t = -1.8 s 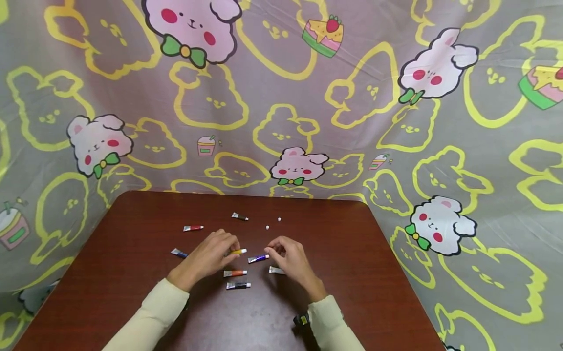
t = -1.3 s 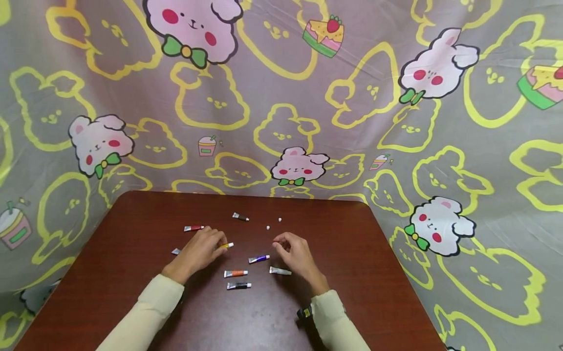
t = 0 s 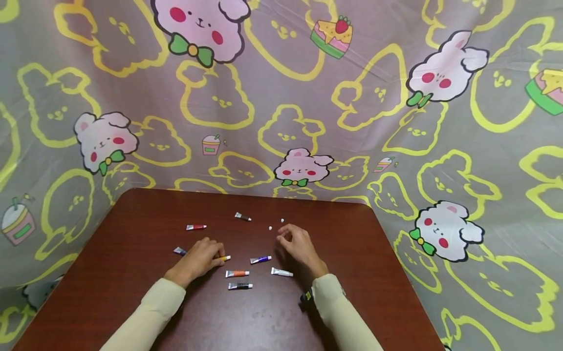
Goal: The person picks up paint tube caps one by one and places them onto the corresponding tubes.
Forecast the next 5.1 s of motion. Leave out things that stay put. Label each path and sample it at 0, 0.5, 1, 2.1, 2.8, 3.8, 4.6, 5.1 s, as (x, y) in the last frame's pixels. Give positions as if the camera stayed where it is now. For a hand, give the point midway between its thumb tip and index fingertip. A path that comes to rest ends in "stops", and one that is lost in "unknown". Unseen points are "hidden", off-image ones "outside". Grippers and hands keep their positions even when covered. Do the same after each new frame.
dark blue paint tube: (181, 252) (181, 252) hidden (185, 254) (184, 255) (193, 251) (211, 250) (220, 247)
small white tube cap: (270, 228) (270, 228) (270, 228) (270, 228) (270, 229) (267, 232) (266, 234) (262, 240)
left hand: (223, 262) (213, 257) (199, 257) (182, 257) (182, 257) (189, 255) (208, 252) (217, 250)
right hand: (278, 237) (276, 234) (276, 233) (270, 231) (269, 231) (268, 234) (265, 237) (261, 243)

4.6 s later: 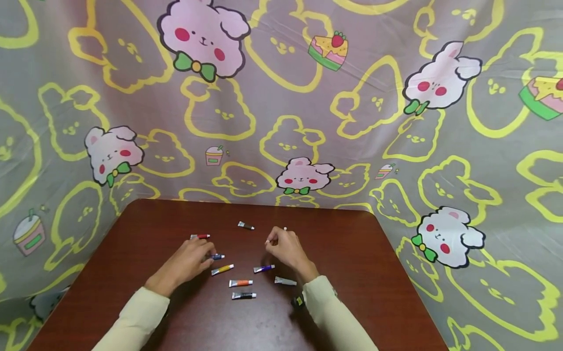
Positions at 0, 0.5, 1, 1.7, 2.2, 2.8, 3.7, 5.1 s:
dark blue paint tube: (215, 257) (223, 255) (231, 254) (237, 255) (240, 257) (240, 258) (243, 257) (244, 255)
small white tube cap: (268, 242) (265, 247) (262, 253) (257, 257) (253, 258) (249, 258) (252, 256) (254, 254)
left hand: (211, 260) (220, 258) (227, 258) (233, 258) (236, 260) (236, 262) (239, 260) (241, 258)
right hand: (268, 244) (264, 250) (261, 255) (255, 259) (251, 261) (248, 261) (252, 258) (249, 254)

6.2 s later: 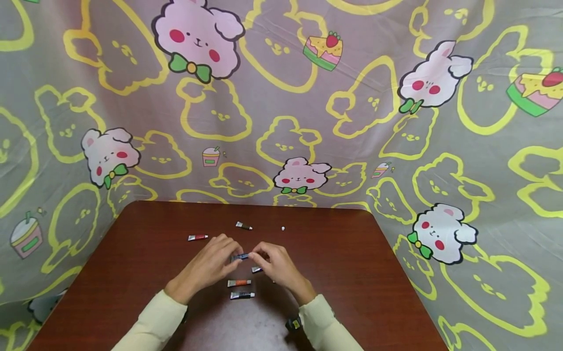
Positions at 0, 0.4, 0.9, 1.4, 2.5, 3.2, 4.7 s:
dark blue paint tube: (242, 256) (243, 257) (242, 257) (237, 260) (218, 276) (211, 285) (206, 291)
small white tube cap: (250, 254) (249, 256) (247, 257) (245, 258) (225, 275) (219, 284) (216, 290)
left hand: (239, 259) (240, 259) (240, 259) (233, 264) (213, 279) (208, 288) (199, 279)
right hand: (249, 257) (250, 257) (251, 257) (250, 251) (235, 250) (219, 249) (210, 257)

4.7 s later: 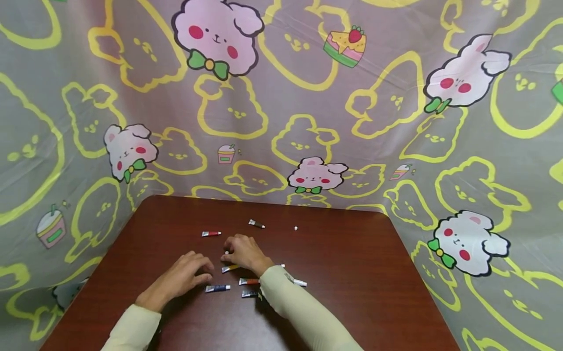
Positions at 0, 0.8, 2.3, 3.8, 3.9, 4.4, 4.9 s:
red paint tube: (211, 234) (211, 234) (214, 233) (227, 235) (230, 236) (238, 237) (244, 241)
small white tube cap: (226, 253) (226, 253) (235, 252) (258, 243) stops
left hand: (211, 276) (202, 253) (211, 233) (222, 238) (224, 238) (232, 239) (237, 242)
right hand: (223, 254) (223, 255) (233, 254) (255, 244) stops

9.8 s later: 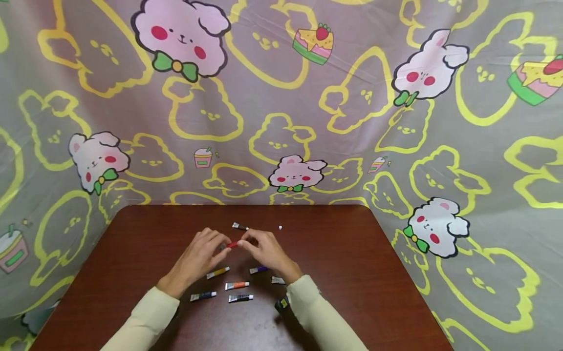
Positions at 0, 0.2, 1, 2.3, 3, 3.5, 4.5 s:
red paint tube: (231, 245) (230, 245) (223, 248) (209, 259) stops
small white tube cap: (239, 243) (239, 243) (231, 245) (217, 257) stops
left hand: (227, 248) (227, 248) (219, 250) (206, 263) (206, 263) (209, 259) (214, 252)
right hand: (238, 244) (238, 244) (255, 235) (275, 231) (281, 229) (284, 228) (279, 230)

